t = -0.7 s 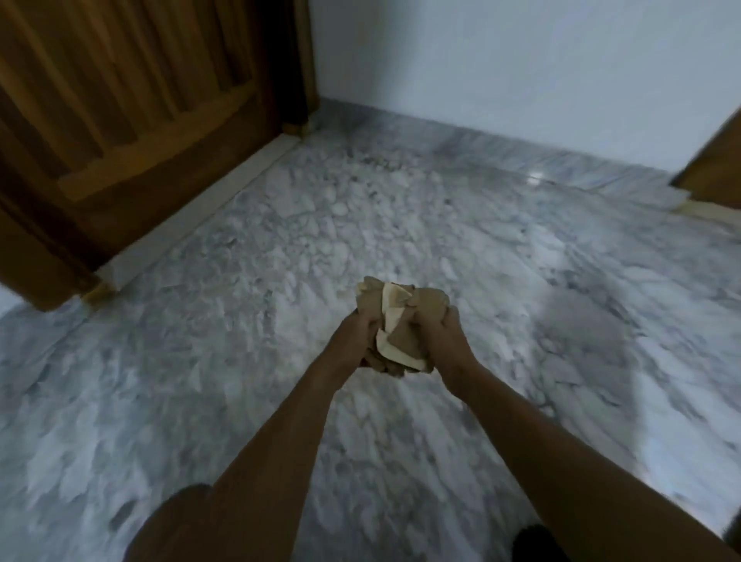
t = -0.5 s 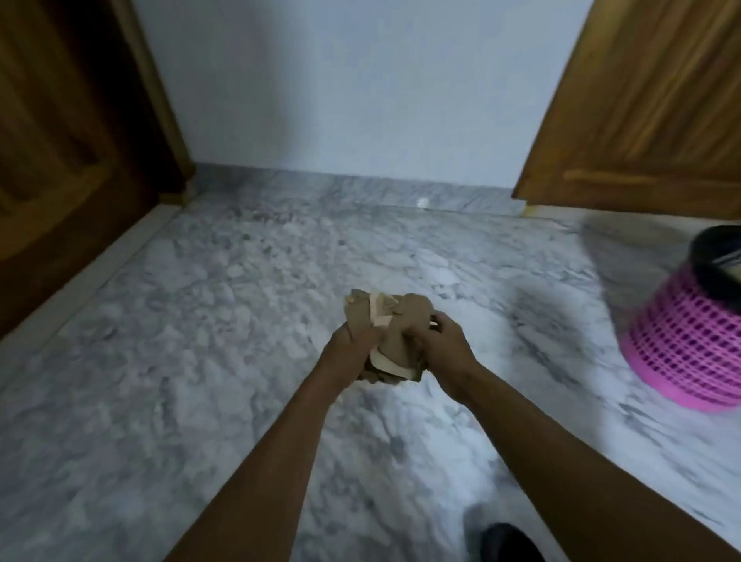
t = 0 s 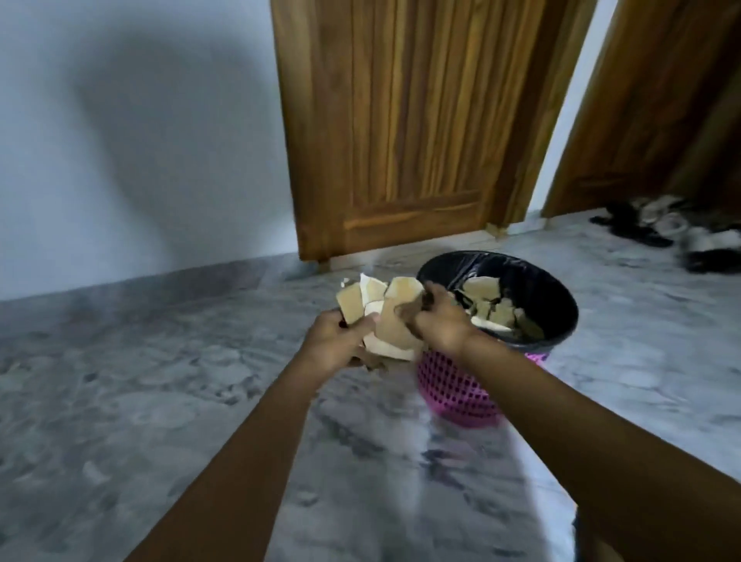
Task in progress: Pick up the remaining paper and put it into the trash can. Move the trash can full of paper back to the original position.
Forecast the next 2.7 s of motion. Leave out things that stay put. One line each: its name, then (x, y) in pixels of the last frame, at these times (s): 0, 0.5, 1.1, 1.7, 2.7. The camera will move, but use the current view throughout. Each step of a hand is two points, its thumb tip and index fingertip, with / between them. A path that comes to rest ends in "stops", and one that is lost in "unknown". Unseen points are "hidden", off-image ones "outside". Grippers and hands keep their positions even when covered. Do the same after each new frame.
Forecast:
pink mesh trash can with black liner: (492, 336) (466, 349) (602, 350) hidden outside
left hand: (377, 317)/(377, 316) (444, 266)/(429, 279) (614, 117)/(593, 124) unknown
right hand: (396, 310)/(412, 290) (538, 291)/(569, 287) outside unknown

